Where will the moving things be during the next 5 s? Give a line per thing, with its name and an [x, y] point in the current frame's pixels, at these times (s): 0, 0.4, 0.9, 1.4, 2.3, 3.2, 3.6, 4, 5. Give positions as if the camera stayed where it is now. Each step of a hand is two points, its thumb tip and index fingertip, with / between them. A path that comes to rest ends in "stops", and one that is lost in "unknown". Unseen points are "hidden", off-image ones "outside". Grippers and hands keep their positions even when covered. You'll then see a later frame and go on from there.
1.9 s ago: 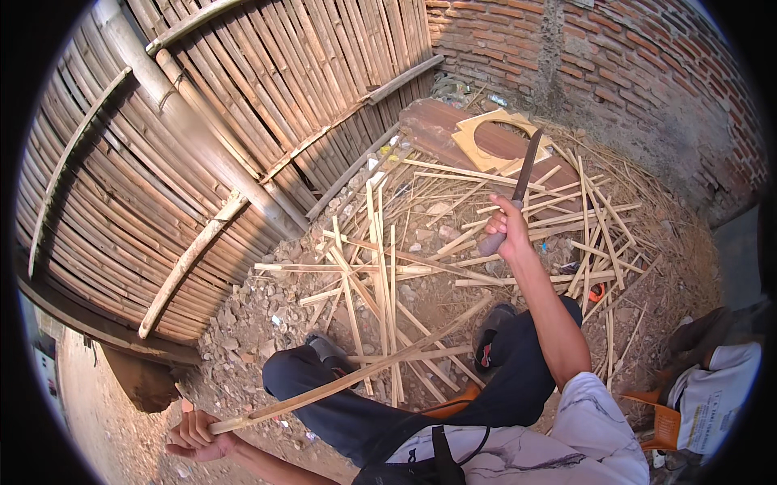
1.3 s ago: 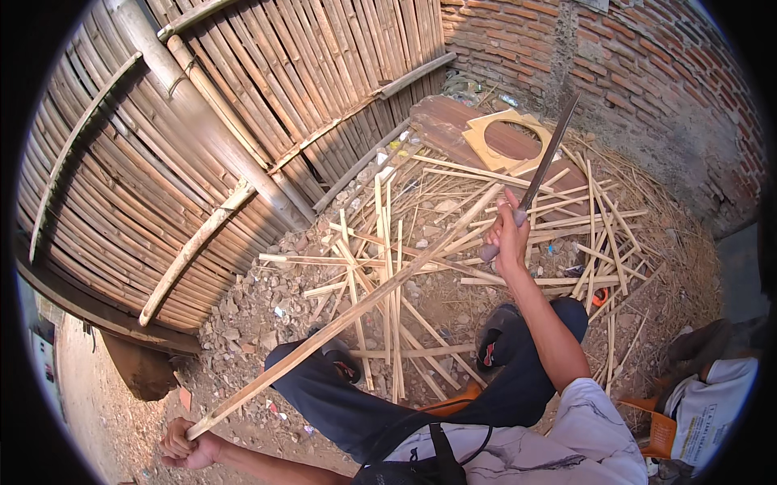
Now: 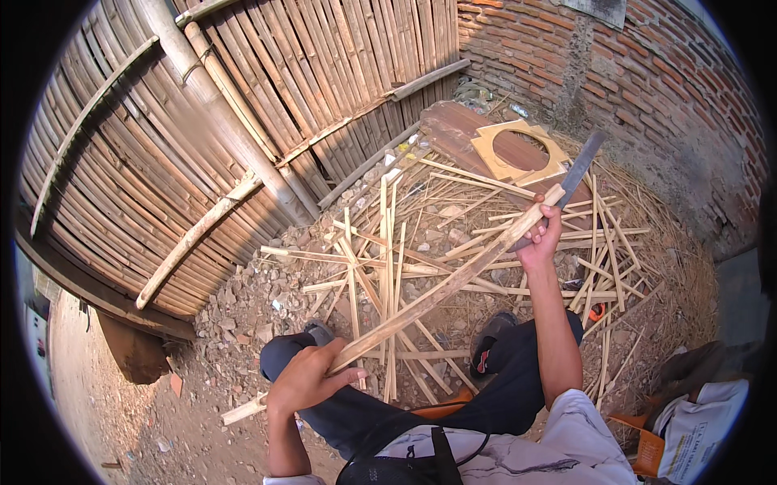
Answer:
machete with gray handle: [568, 187] [537, 147] [358, 296] [381, 241] [394, 227] [531, 173] [492, 174] [414, 161] [433, 219]
long bamboo strip: [415, 310] [406, 273] [420, 265] [411, 264] [414, 267] [140, 167] [252, 240] [322, 218] [408, 227]
left hand: [365, 376]/[347, 353] [373, 349]/[366, 351] [385, 336]/[387, 351] [380, 335]/[382, 358] [369, 353]/[369, 376] [198, 243]/[215, 242] [339, 233]/[355, 227] [430, 275]/[430, 267] [394, 187]/[403, 162]
right hand: [543, 204]/[536, 195] [522, 208]/[512, 225] [417, 316]/[445, 298] [435, 285]/[459, 270] [456, 259]/[478, 252] [512, 213]/[503, 216] [448, 241]/[441, 223] [393, 258]/[392, 235] [428, 267]/[430, 269]

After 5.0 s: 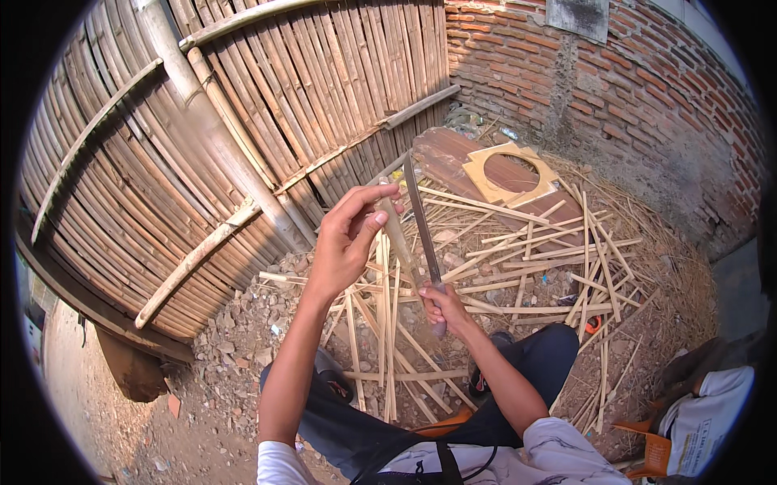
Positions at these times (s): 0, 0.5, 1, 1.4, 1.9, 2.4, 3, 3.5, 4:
machete with gray handle: [426, 242] [457, 254] [431, 267] [430, 271] [427, 257] [422, 270] [417, 273] [426, 289] [417, 287]
long bamboo strip: [402, 251] [414, 261] [421, 270] [420, 272] [420, 272] [409, 270] [407, 265] [416, 271] [404, 267]
left hand: [388, 213]/[396, 190] [404, 212]/[407, 188] [416, 229]/[425, 207] [411, 234]/[424, 215] [410, 236]/[421, 220] [396, 237]/[407, 222] [397, 231]/[403, 215] [405, 237]/[415, 221] [387, 224]/[394, 207]
right hand: [422, 289]/[424, 291] [465, 293]/[452, 320] [441, 302]/[435, 334] [439, 296]/[436, 326] [437, 288]/[435, 320] [431, 296]/[430, 324] [423, 307]/[420, 334] [433, 310]/[431, 334] [423, 318]/[424, 338]

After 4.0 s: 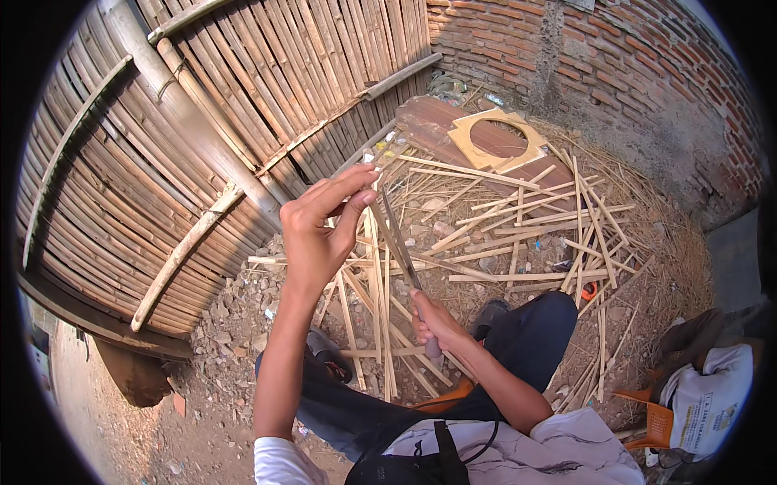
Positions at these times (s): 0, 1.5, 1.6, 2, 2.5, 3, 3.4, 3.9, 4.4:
machete with gray handle: [407, 261] [416, 283] [416, 286] [420, 294] [428, 315] [402, 270] [424, 308] [410, 313] [469, 271]
long bamboo strip: [390, 240] [388, 248] [387, 247] [390, 262] [396, 267] [392, 264] [382, 273] [352, 285] [277, 290]
left hand: [368, 195]/[374, 176] [356, 194]/[361, 177] [354, 194]/[359, 177] [342, 155]/[351, 199] [346, 159]/[344, 207] [352, 169]/[345, 215] [317, 187]/[329, 226] [232, 225]/[257, 267] unknown
right hand: [415, 292]/[418, 314] [418, 327]/[425, 329] [418, 327]/[425, 329] [421, 329]/[427, 331] [423, 339]/[427, 341] [412, 327]/[414, 327] [424, 340]/[427, 342] [414, 338]/[417, 341] [461, 295]/[460, 300]

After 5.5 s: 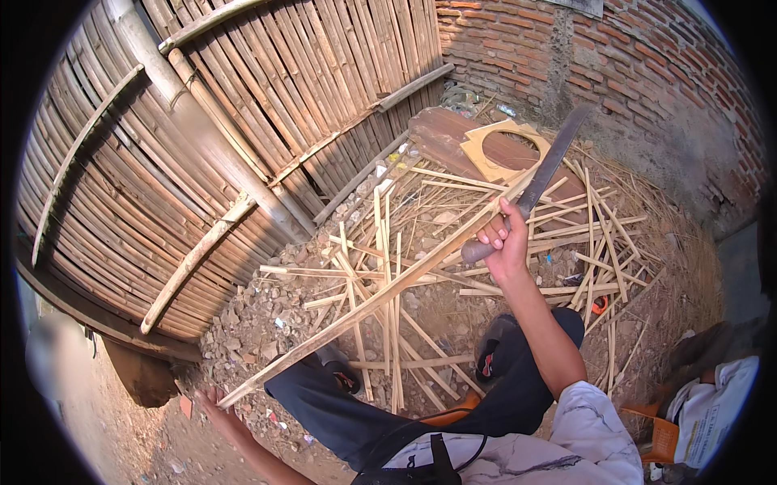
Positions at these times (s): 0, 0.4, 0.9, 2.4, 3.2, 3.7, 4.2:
machete with gray handle: [539, 182] [544, 185] [474, 173] [339, 297] [332, 316] [312, 321] [339, 272]
long bamboo strip: [382, 296] [410, 311] [407, 288] [389, 273] [393, 277] [389, 257] [392, 271]
left hand: [196, 395]/[203, 389] [359, 372]/[323, 330] [376, 350]/[375, 368] [376, 343]/[373, 358] [374, 345]/[373, 356] [392, 341]/[376, 342] [388, 348]/[376, 353]
right hand: [505, 199]/[494, 201] [513, 210]/[500, 211] [481, 225]/[475, 238] [393, 329]/[413, 318] [392, 333]/[412, 318] [378, 339]/[402, 325] [397, 305]/[418, 299]

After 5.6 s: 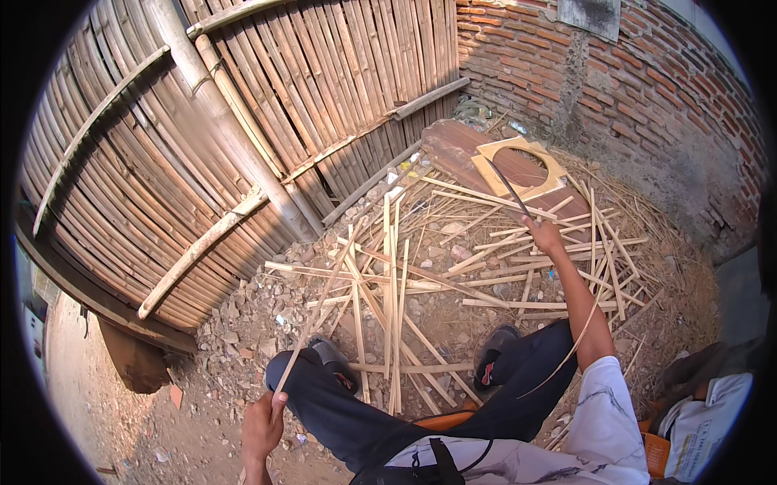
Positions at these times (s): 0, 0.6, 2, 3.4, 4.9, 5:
machete with gray handle: [515, 196] [504, 166] [507, 136] [438, 280] [432, 327] [432, 330]
long bamboo strip: [311, 321] [353, 202] [453, 245] [433, 259] [419, 277] [413, 278]
left hand: [283, 393]/[275, 411] [274, 302]/[276, 331] [459, 236]/[460, 204] [448, 185]/[451, 187] [373, 187]/[382, 232] [365, 191]/[375, 237]
right hand: [523, 218]/[536, 232] [498, 190]/[495, 199] [464, 197]/[460, 192] [428, 329]/[438, 338] [422, 355]/[429, 359] [423, 359]/[431, 363]

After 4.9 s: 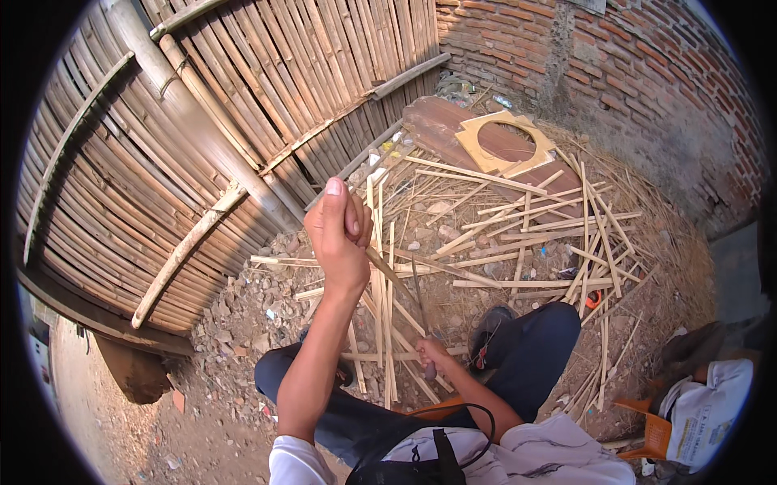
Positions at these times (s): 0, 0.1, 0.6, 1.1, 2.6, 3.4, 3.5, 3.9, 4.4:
machete with gray handle: [422, 313] [423, 316] [428, 314] [417, 309] [391, 270] [422, 305] [420, 298] [425, 313] [418, 301]
long bamboo strip: [390, 274] [383, 275] [386, 274] [372, 276] [378, 284] [387, 281] [387, 280] [388, 287] [388, 289]
left hand: [331, 180]/[346, 227] [323, 186]/[340, 233] [316, 183]/[333, 232] [293, 189]/[316, 232] [313, 200]/[309, 252] [331, 200]/[327, 250] [340, 200]/[334, 247] [335, 212]/[322, 256] [334, 220]/[323, 263]

